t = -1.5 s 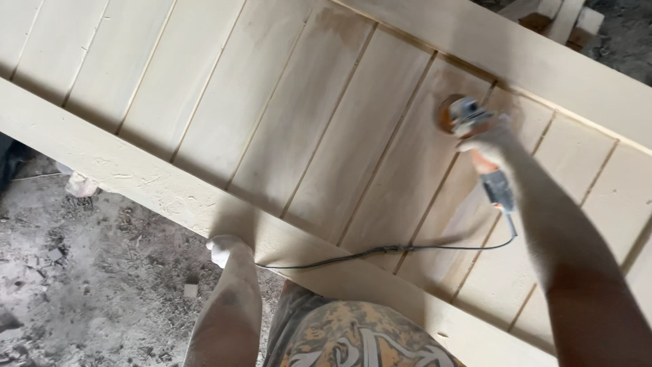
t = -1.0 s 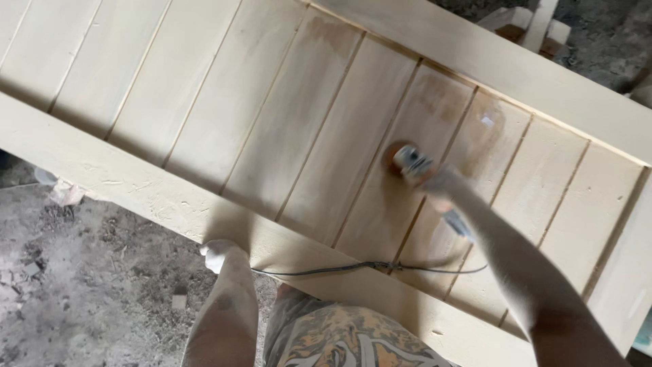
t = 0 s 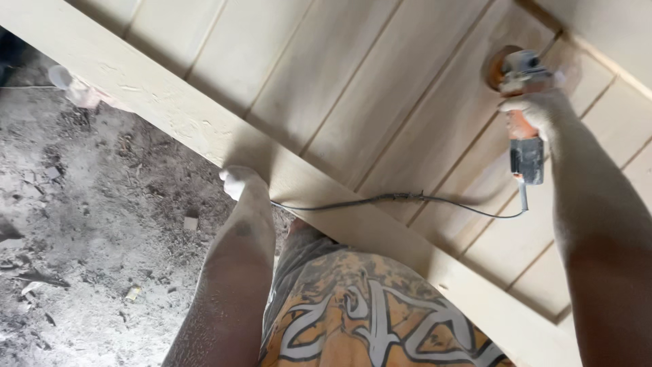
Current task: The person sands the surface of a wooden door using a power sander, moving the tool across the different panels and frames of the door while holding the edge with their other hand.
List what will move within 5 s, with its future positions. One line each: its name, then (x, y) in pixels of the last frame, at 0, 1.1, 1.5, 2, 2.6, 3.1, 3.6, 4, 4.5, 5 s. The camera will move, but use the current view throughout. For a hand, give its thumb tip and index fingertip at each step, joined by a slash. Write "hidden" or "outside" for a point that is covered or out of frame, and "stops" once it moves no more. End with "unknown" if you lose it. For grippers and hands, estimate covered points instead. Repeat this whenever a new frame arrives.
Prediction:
orange and black corded power sander: (522, 115) (494, 122) (501, 280) outside outside outside outside (552, 315) (495, 263) (503, 210)
left hand: (236, 172)/(233, 181) (241, 159)/(231, 167) (263, 231)/(269, 234) (273, 280)/(273, 283) (333, 297)/(338, 289) (376, 310)/(378, 294) (369, 276)/(373, 268) (305, 207)/(306, 215) (290, 181)/(302, 187) (287, 186)/(301, 195)
right hand: (497, 113)/(502, 105) (471, 118)/(470, 110) (508, 274)/(499, 260) outside outside outside outside/(602, 365) (545, 309)/(540, 298) (479, 262)/(483, 252) (480, 203)/(487, 195)

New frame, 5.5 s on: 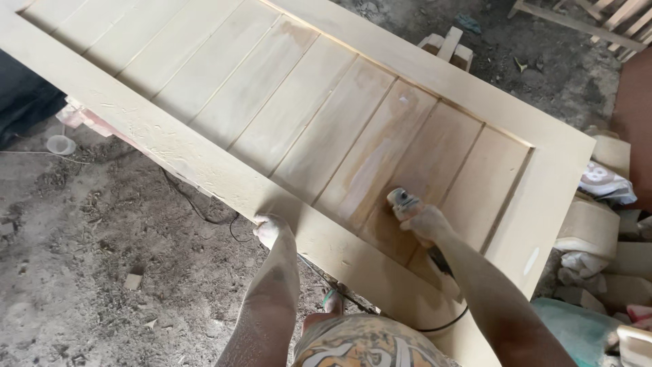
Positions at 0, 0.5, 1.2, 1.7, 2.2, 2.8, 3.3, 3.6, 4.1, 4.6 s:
orange and black corded power sander: (418, 226) (415, 245) (403, 230) (391, 236) (398, 247) (395, 242) (388, 215) (383, 236) (384, 206) (394, 214)
right hand: (403, 227)/(405, 224) (399, 244)/(401, 236) (388, 234)/(390, 228) (380, 241)/(388, 235) (383, 250)/(390, 242) (380, 248)/(386, 239) (372, 221)/(377, 216) (368, 241)/(376, 233) (370, 214)/(379, 211) (380, 218)/(385, 213)

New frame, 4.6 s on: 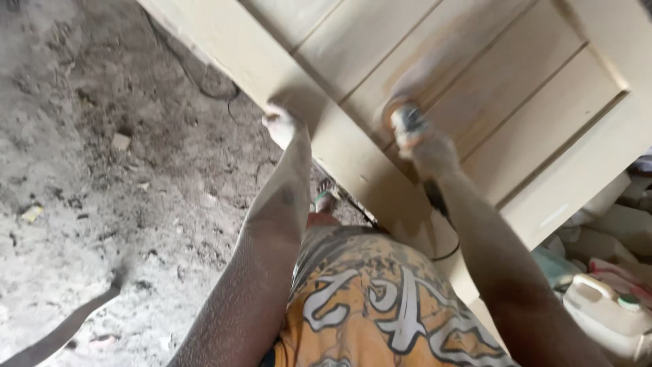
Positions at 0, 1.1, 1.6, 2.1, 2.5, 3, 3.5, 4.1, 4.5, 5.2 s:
orange and black corded power sander: (419, 150) (412, 127) (471, 73) (432, 131) (412, 152) (480, 111) (411, 182) (476, 131) (471, 136) (437, 217)
left hand: (268, 108)/(270, 120) (268, 118)/(269, 130) (274, 125)/(279, 138) (271, 116)/(275, 131) (260, 116)/(264, 132) (258, 116)/(262, 132) (257, 108)/(259, 125) (254, 101)/(257, 118) (255, 100)/(259, 118) (259, 93)/(264, 112)
right hand: (402, 150)/(409, 145) (393, 126)/(405, 116) (453, 60)/(462, 60) (415, 126)/(420, 118) (397, 154)/(398, 147) (462, 99)/(469, 96) (399, 179)/(401, 166) (460, 121)/(475, 121) (463, 138)/(463, 130) (422, 216)/(426, 212)

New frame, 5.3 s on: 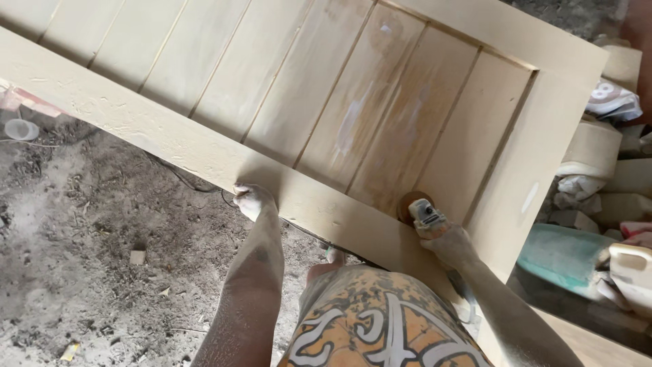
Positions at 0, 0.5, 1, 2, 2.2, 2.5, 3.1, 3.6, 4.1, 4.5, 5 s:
orange and black corded power sander: (437, 238) (395, 211) (427, 233) (426, 234) (436, 215) (455, 184) (482, 123) (434, 207) (445, 215) (471, 160) (476, 144)
right hand: (422, 241)/(432, 235) (383, 219)/(388, 210) (413, 238)/(409, 230) (422, 236)/(409, 230) (436, 224)/(424, 218) (446, 181)/(440, 180) (479, 116)/(464, 115) (431, 214)/(425, 213) (435, 219)/(429, 212) (459, 162)/(456, 151) (473, 134)/(467, 131)

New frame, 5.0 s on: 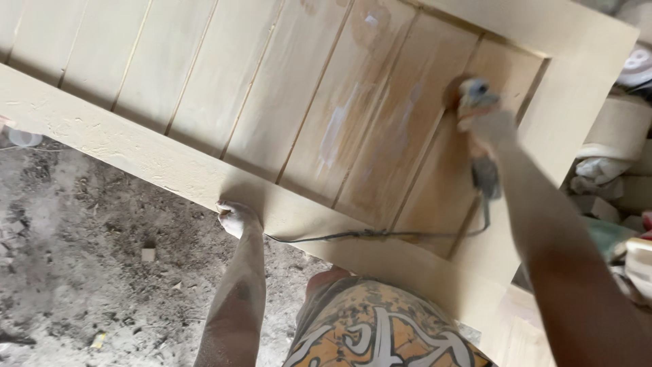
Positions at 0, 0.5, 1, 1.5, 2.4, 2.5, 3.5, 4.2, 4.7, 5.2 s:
orange and black corded power sander: (479, 135) (427, 240) (470, 168) (493, 110) (408, 235) (415, 238) (368, 206) (405, 205) (459, 134) (425, 196)
right hand: (475, 124)/(469, 120) (422, 245)/(410, 233) (466, 174)/(453, 165) (485, 108)/(476, 107) (399, 244)/(401, 232) (405, 247)/(405, 237) (360, 215)/(362, 206) (393, 215)/(391, 201) (435, 125)/(439, 110) (425, 199)/(414, 195)

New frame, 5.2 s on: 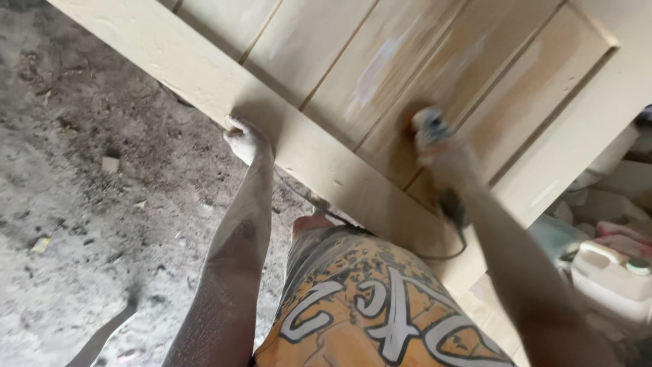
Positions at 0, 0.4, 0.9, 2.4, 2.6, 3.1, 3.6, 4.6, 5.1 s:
orange and black corded power sander: (438, 161) (423, 156) (498, 68) (413, 181) (416, 175) (405, 177) (471, 110) (421, 190) (514, 86)
left hand: (231, 114)/(231, 130) (235, 119)/(231, 138) (238, 120)/(238, 135) (239, 122)/(239, 138) (238, 122)/(239, 137) (239, 125)/(241, 140) (240, 122)/(238, 140) (231, 113)/(237, 128) (235, 113)/(240, 128)
right hand: (437, 164)/(427, 157) (405, 159)/(406, 145) (482, 53)/(491, 40) (399, 180)/(400, 171) (404, 170)/(400, 157) (406, 179)/(397, 166) (451, 104)/(457, 95) (413, 189)/(419, 180) (499, 77)/(501, 71)

